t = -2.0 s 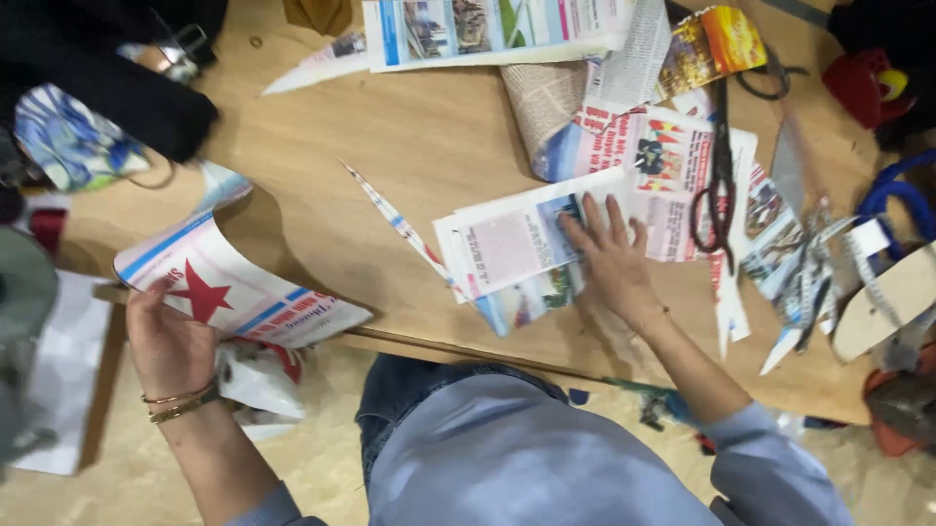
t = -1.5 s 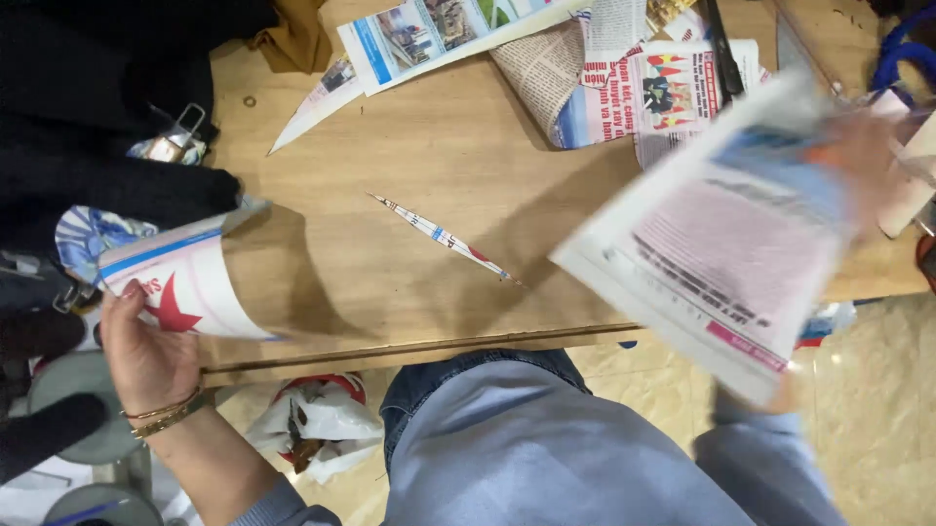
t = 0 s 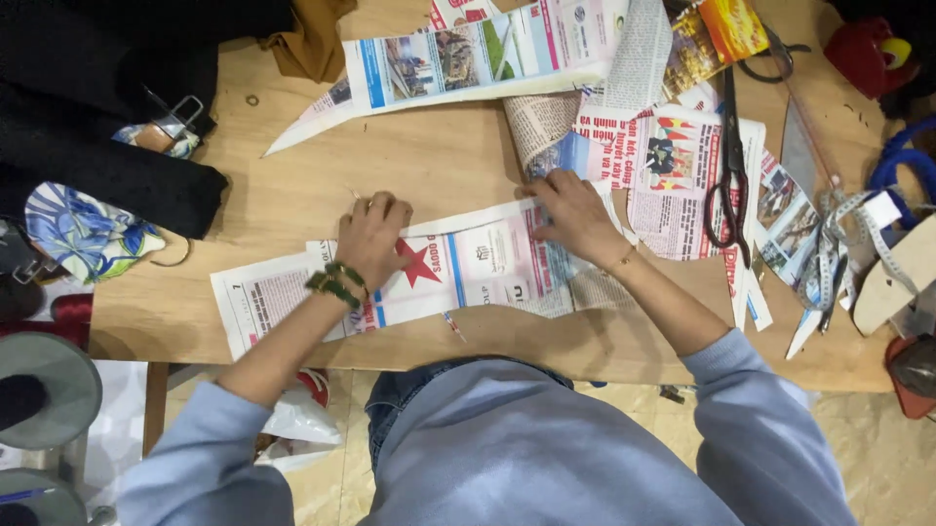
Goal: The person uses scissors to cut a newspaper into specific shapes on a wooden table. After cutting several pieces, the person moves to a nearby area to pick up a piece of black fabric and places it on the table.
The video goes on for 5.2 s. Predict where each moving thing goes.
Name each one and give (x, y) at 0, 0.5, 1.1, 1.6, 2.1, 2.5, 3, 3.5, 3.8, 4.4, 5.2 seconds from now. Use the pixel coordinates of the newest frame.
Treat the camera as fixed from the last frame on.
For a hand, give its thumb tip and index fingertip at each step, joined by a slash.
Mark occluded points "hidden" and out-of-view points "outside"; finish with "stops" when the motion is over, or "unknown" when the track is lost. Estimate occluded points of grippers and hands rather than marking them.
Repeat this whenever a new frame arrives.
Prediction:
newspaper cutout with red star: (468, 270) (479, 278) (498, 292) stops
newspaper cutout with blue-framed photos: (475, 56) (475, 56) (475, 56) (482, 64) (349, 195) (353, 171) outside (476, 29) (427, 49) stops
newspaper cutout with dark red photo: (638, 61) (638, 61) (638, 61) (638, 61) (638, 61) (638, 61) (641, 32) (818, 55) (614, 220) (506, 237) (502, 301)
left hand: (405, 258)/(404, 224) (416, 266)/(409, 247) (390, 156)/(410, 160) (387, 168)/(405, 164) (304, 256)/(324, 232) (312, 203)/(340, 178) outside (478, 58)/(434, 68) (476, 134)/(559, 148) (460, 312)/(432, 242) (479, 340)/(480, 302)
right hand: (535, 238)/(526, 195) (570, 198)/(580, 182) (476, 91)/(449, 60) (456, 113)/(445, 89) (481, 208)/(483, 186) (497, 148)/(502, 120) (608, 92)/(615, 61) (912, 1)/outside (687, 306)/(672, 299) (661, 294)/(650, 277) (670, 309)/(660, 275)

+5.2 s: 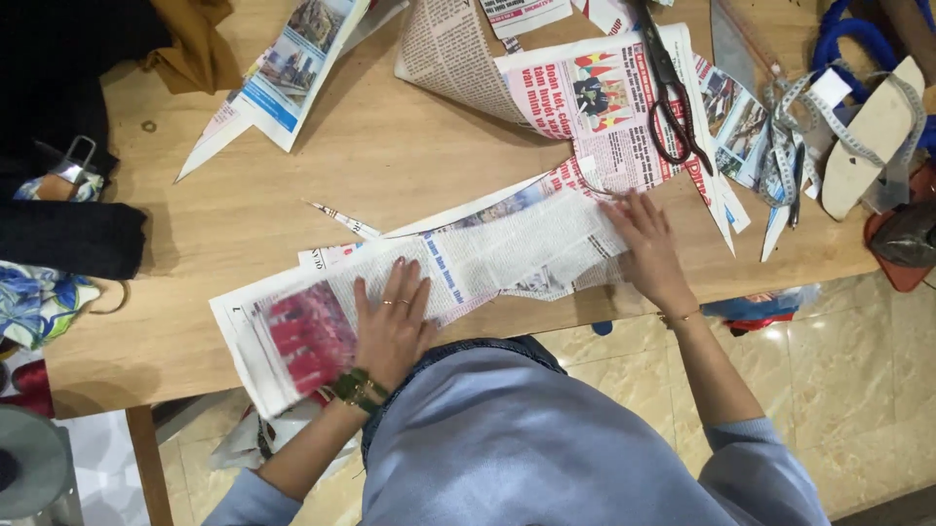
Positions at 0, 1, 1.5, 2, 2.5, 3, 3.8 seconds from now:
newspaper cutout with red star: (325, 257) (461, 304) hidden hidden hidden hidden hidden
long newspaper cutout with text and white margin: (238, 321) (314, 349) hidden hidden hidden hidden hidden
newspaper cutout with dark red photo: (446, 270) (503, 207) outside hidden hidden hidden hidden
left hand: (433, 315)/(426, 277) (388, 259)/(391, 240) outside (420, 409)/(436, 412) outside outside outside
right hand: (623, 240)/(604, 209) (674, 120)/(676, 111) outside unknown

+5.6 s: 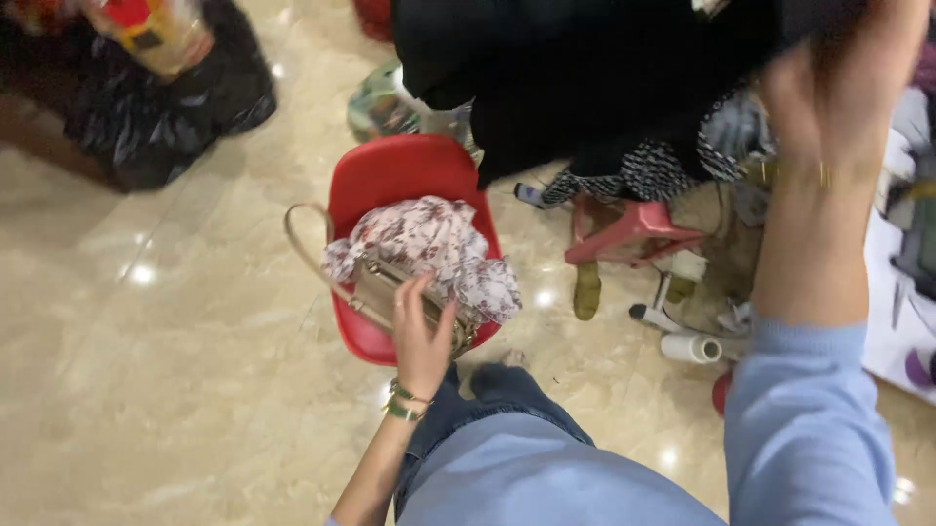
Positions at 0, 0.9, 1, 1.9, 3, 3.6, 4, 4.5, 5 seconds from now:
left hand: (455, 303)/(438, 278) outside outside outside outside outside outside outside outside

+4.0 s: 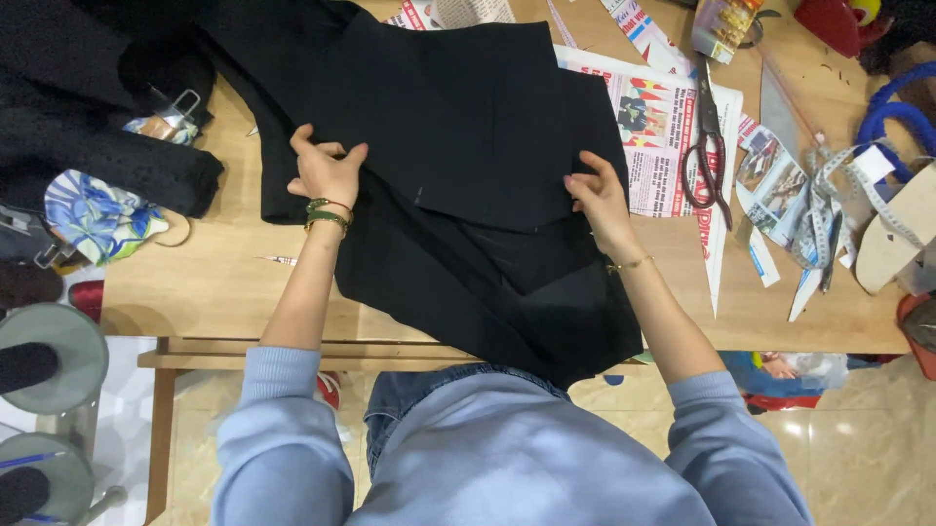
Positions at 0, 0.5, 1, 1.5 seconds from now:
left hand: (365, 148)/(313, 130) (317, 67)/(316, 76) (351, 100)/(348, 115) (482, 189)/(472, 191)
right hand: (565, 178)/(583, 153) (593, 77)/(594, 70) unknown

